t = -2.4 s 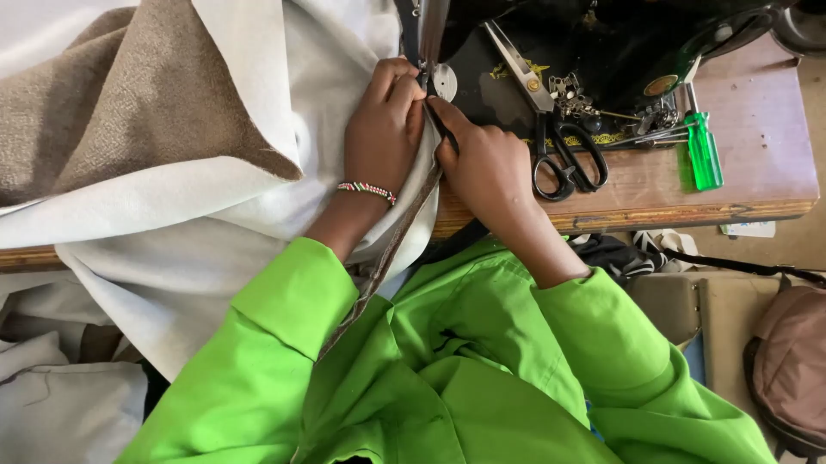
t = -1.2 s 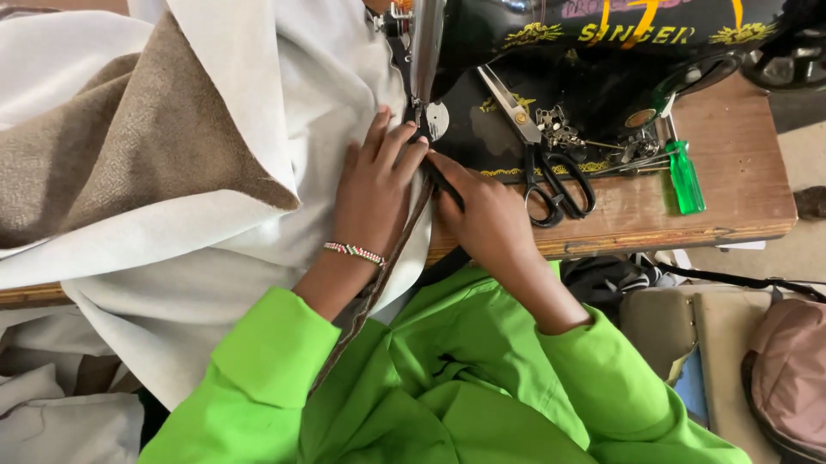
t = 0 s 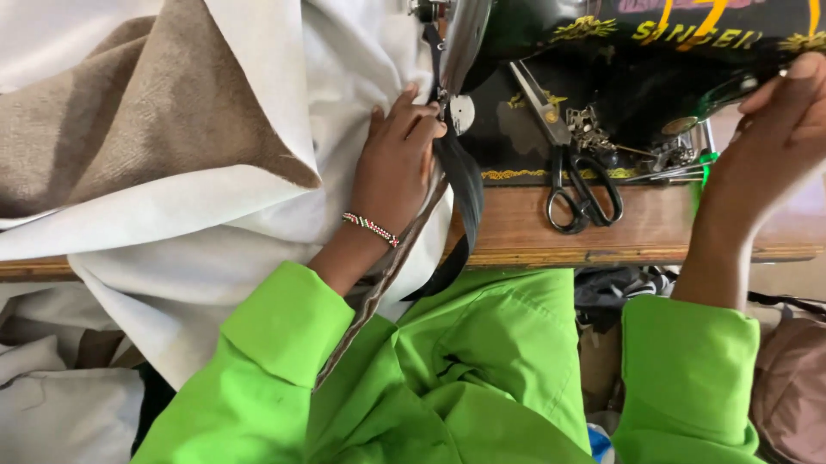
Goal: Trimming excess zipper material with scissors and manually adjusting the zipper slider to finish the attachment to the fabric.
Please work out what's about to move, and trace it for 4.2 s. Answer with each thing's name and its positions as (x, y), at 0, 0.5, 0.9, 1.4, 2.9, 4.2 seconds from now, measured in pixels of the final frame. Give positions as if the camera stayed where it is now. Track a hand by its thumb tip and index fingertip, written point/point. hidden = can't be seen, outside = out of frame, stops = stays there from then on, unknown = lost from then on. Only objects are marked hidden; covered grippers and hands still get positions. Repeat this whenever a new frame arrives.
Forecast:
black-handled scissors: (563, 147) (563, 147) (563, 147) (563, 147) (539, 270) (393, 346)
white and brown fabric: (226, 161) (227, 163) (228, 153) (219, 156) (203, 135) (105, 196)
black zipper tape: (467, 193) (468, 198) (461, 188) (462, 201) (426, 196) (287, 252)
left hand: (420, 150)/(444, 135) (415, 156)/(445, 146) (420, 150)/(444, 117) (413, 159)/(441, 154) (384, 123)/(409, 122) (283, 246)/(278, 245)
right hand: (812, 67)/(763, 103) (731, 108)/(697, 142) (735, 103)/(692, 145) (797, 78)/(747, 112) (572, 367)/(543, 328) (417, 390)/(406, 402)

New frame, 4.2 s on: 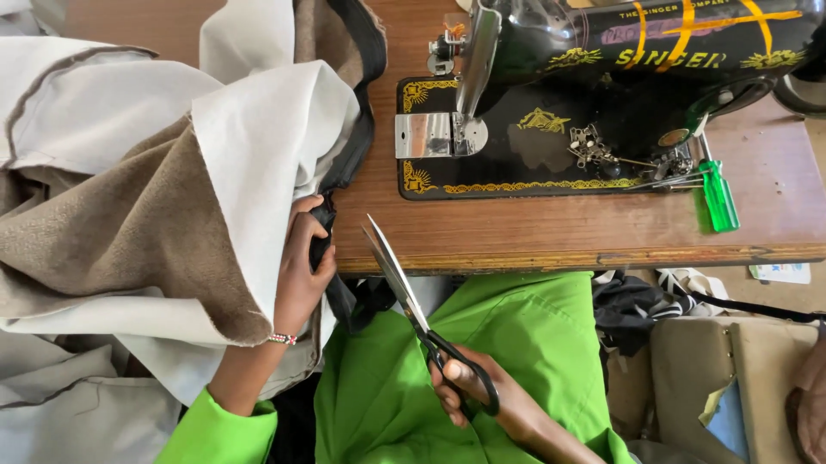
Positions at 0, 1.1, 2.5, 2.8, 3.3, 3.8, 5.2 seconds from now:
black-handled scissors: (423, 329) (473, 375) (499, 310) (589, 212) (563, 184) (563, 184) (574, 244)
white and brown fabric: (181, 206) (208, 225) (227, 230) stops
black zipper tape: (329, 251) (348, 285) (345, 334) (420, 341) (489, 320) (480, 361) (425, 321)
left hand: (325, 247)/(322, 244) (348, 308)/(334, 319) (344, 321)/(371, 314) (419, 337)/(440, 327) (491, 324)/(485, 320) (483, 343)/(475, 360) (453, 336)/(464, 309)
right hand: (445, 364)/(435, 383) (528, 440)/(491, 419) (531, 362)/(546, 350) (613, 270)/(614, 243) (502, 334)/(501, 307) (491, 358)/(493, 355) (612, 312)/(579, 284)

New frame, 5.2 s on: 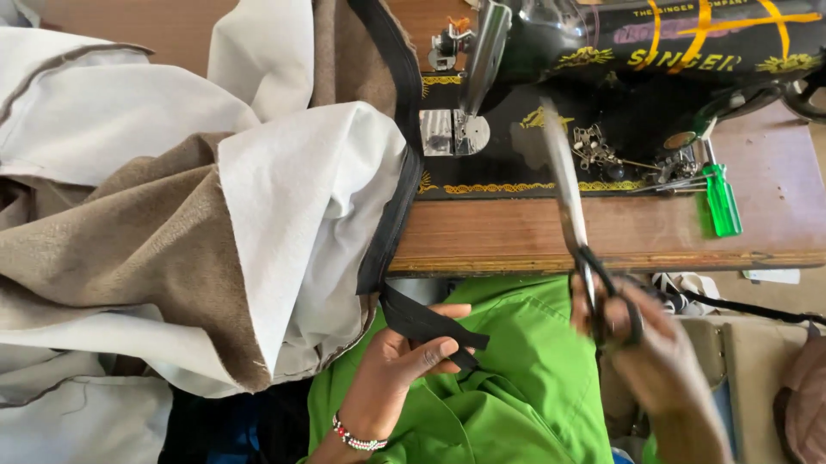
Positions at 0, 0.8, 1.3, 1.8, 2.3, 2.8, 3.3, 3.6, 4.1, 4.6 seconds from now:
black-handled scissors: (580, 245) (530, 396) (539, 413) (570, 298) (581, 172) stops
black zipper tape: (426, 324) (452, 316) (455, 331) (429, 336) (408, 320) (406, 317) (406, 318) (411, 315) (444, 316) (467, 286)
metal zipper slider: hidden hidden hidden hidden hidden hidden hidden hidden (583, 162) (543, 320)
left hand: (455, 340)/(466, 310) (483, 338)/(483, 322) (492, 355)/(483, 344) (461, 357)/(455, 351) (433, 330)/(430, 321) (433, 330)/(427, 317) (430, 328)/(434, 330) (435, 330)/(437, 332) (471, 369)/(451, 372) (504, 335)/(472, 337)
right hand: (617, 315)/(582, 285) outside/(523, 410) outside (569, 359)/(566, 344) (529, 304)/(540, 288) (468, 343)/(470, 334) (607, 175)/(595, 161) (598, 151)/(586, 135) (602, 161)/(608, 152) (555, 326)/(548, 310)

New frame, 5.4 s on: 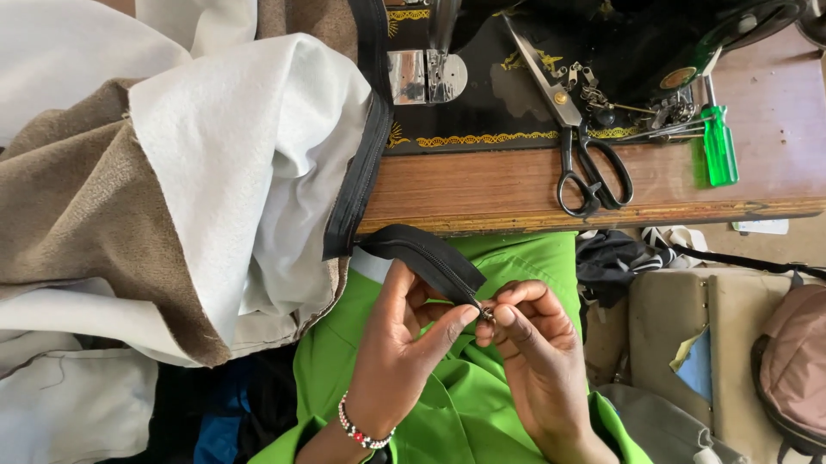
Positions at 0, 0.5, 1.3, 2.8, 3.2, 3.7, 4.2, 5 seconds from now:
black zipper tape: (430, 258) (426, 258) (433, 261) (454, 278) (456, 278) (454, 291) (455, 280) (451, 272)
metal zipper slider: (488, 313) (488, 304) (482, 312) (465, 327) (466, 325) (464, 334) (462, 318) (467, 313)
left hand: (472, 309)/(457, 279) (478, 305)/(453, 280) (482, 320)/(458, 299) (450, 320)/(445, 321) (455, 320)/(451, 317) (459, 334)/(459, 323) (454, 319)/(457, 310) (447, 310)/(470, 312)
right hand: (505, 310)/(505, 304) (503, 313)/(504, 312) (498, 307)/(495, 280) (479, 322)/(478, 317) (477, 324)/(481, 324) (473, 333)/(489, 338) (469, 320)/(477, 327) (470, 317)/(472, 323)

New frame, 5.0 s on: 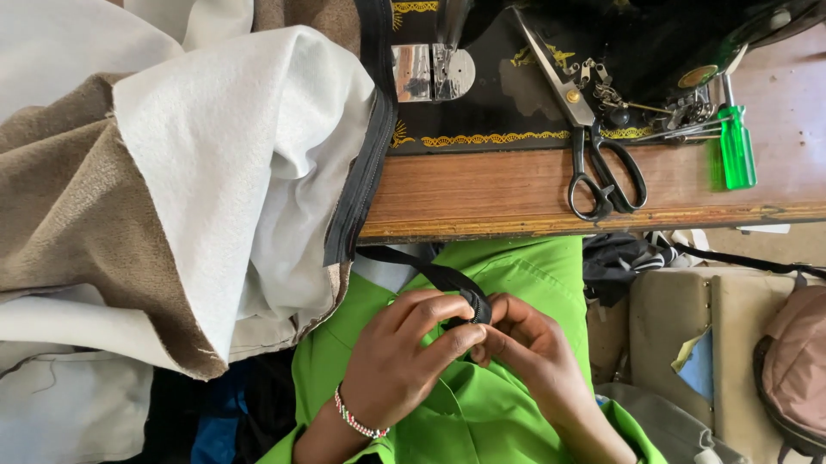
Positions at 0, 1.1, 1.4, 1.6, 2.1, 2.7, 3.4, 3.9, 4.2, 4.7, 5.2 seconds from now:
black-handled scissors: (581, 119) (581, 119) (581, 119) (581, 119) (577, 122) (613, 286) (561, 394) (548, 386) (544, 384) (547, 347) (552, 143)
black zipper tape: (458, 284) (438, 357) (513, 354) (493, 359) (461, 323) (362, 319) (504, 331) (512, 343) (496, 339) (446, 333) (433, 327)
metal zipper slider: (475, 327) hidden hidden hidden (396, 297) hidden hidden hidden hidden hidden hidden
left hand: (454, 325)/(479, 328) (402, 287)/(402, 285) (477, 334)/(490, 292) (516, 360)/(522, 347) (488, 330)/(519, 306) (329, 336)/(307, 296) (474, 298)/(469, 276) (497, 318)/(484, 330) (495, 317)/(484, 327) (458, 319)/(452, 329) (478, 329)/(480, 321)
right hand: (477, 330)/(479, 336) (470, 433)/(476, 438) (570, 416)/(581, 409) (590, 393)/(575, 380) (583, 190)/(613, 161) (628, 386)/(598, 361) outside/(551, 440) outside/(545, 436) (552, 448)/(554, 444) (531, 394)/(543, 389) (550, 240)/(564, 195)

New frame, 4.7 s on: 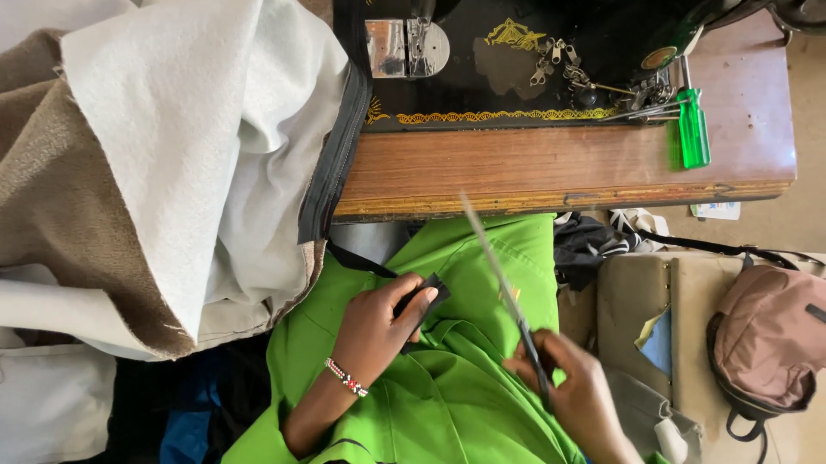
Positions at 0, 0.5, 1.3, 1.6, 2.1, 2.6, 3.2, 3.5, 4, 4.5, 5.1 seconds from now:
black-handled scissors: (520, 322) (523, 121) stops
white and brown fabric: (136, 168) (136, 168) (136, 168) (136, 168) (131, 171) (149, 172) (165, 149) (160, 144) (160, 155) (162, 159) (169, 168)
black zipper tape: (419, 291) (433, 293) (520, 325) (510, 308) stops
left hand: (434, 295)/(428, 305) (453, 301)/(455, 293) (439, 322)/(447, 300) (296, 244)/(272, 236) (333, 237)/(334, 247) (387, 220)/(387, 219) (409, 185)/(397, 186) (399, 231)/(358, 224) (353, 231)/(338, 240) (400, 300)/(416, 304) (378, 266)/(383, 284)
right hand: (505, 367)/(516, 362) (522, 212)/(535, 167) (663, 342)/(656, 335) (584, 280)/(556, 276) (337, 228)/(352, 224) (388, 239)/(378, 229) (393, 253)/(389, 246) (393, 257)/(403, 254) (393, 261)/(395, 260) (398, 261)/(402, 260) (396, 273)/(395, 272)

